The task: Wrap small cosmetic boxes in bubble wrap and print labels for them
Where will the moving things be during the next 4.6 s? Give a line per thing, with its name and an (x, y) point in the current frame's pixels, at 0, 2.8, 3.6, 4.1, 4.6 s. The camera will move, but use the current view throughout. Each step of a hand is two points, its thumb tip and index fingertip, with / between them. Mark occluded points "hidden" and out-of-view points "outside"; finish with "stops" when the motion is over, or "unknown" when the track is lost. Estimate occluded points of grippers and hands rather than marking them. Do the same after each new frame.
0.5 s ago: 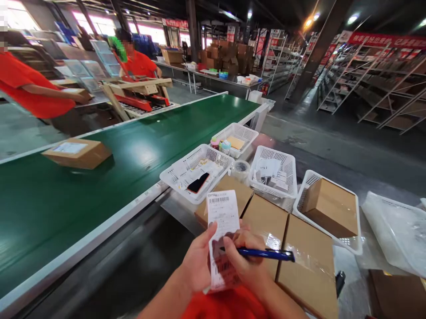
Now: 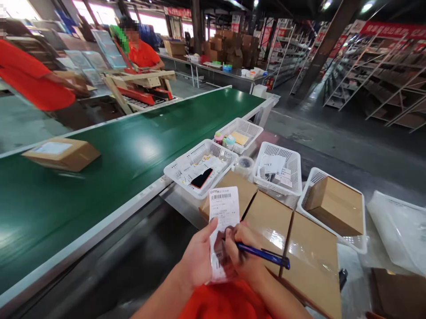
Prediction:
blue pen: (261, 253) (211, 183) stops
white label backing strip: (224, 232) (215, 241) (216, 256) hidden hidden
white shipping label: hidden hidden (227, 238) (234, 187) (229, 197)
left hand: (224, 219)/(246, 219) (217, 249)/(218, 246) (218, 256)/(214, 270) unknown
right hand: (229, 231)/(238, 253) (227, 221)/(221, 208) (234, 226)/(230, 242) (228, 200)/(226, 195) (219, 195)/(227, 185)

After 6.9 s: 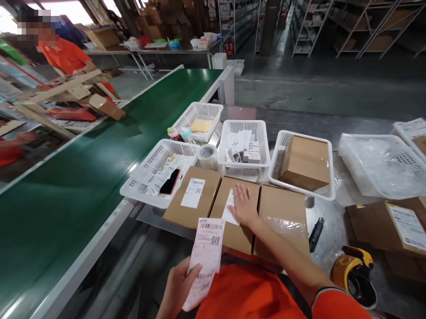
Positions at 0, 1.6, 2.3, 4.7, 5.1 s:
white label backing strip: (204, 260) (270, 282) (276, 256) hidden (345, 246)
white shipping label: hidden hidden (309, 288) (317, 164) (317, 164)
left hand: (204, 264)/(203, 268) (278, 300)/outside (255, 238)/(249, 236) unknown
right hand: (228, 212)/(231, 195) (273, 218)/(274, 201) (318, 276)/(296, 234) (324, 209)/(296, 234) (327, 209)/(321, 211)

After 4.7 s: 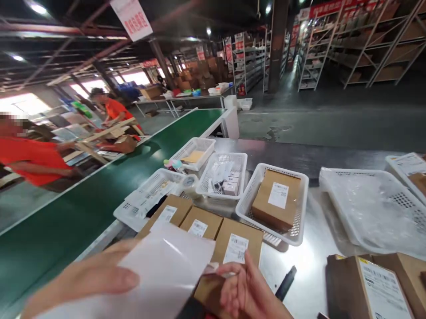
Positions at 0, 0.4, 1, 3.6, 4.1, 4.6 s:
white label backing strip: hidden (234, 277) (207, 300) hidden outside outside
right hand: (245, 248)/(214, 274) (213, 246)/(214, 248) outside unknown

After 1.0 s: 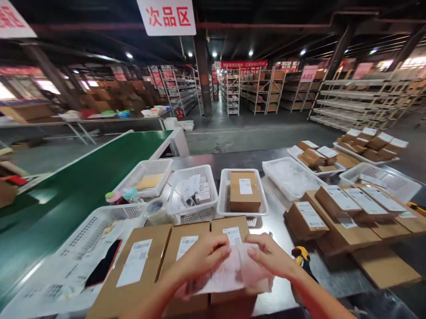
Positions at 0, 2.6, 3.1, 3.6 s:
white label backing strip: (230, 270) hidden (293, 310) outside

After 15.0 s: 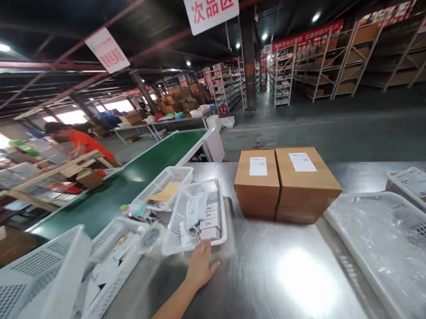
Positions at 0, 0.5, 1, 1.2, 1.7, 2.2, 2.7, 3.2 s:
white plastic basket of cosmetics: (195, 215) (191, 265) (186, 297) (186, 297) (190, 293) (191, 295) (188, 296) (187, 297)
small white Dior paper bag: (196, 210) (196, 210) (196, 210) (196, 210) (196, 210) (200, 250) (203, 221) (207, 240)
left hand: (213, 257)/(209, 241) outside outside outside outside outside outside outside

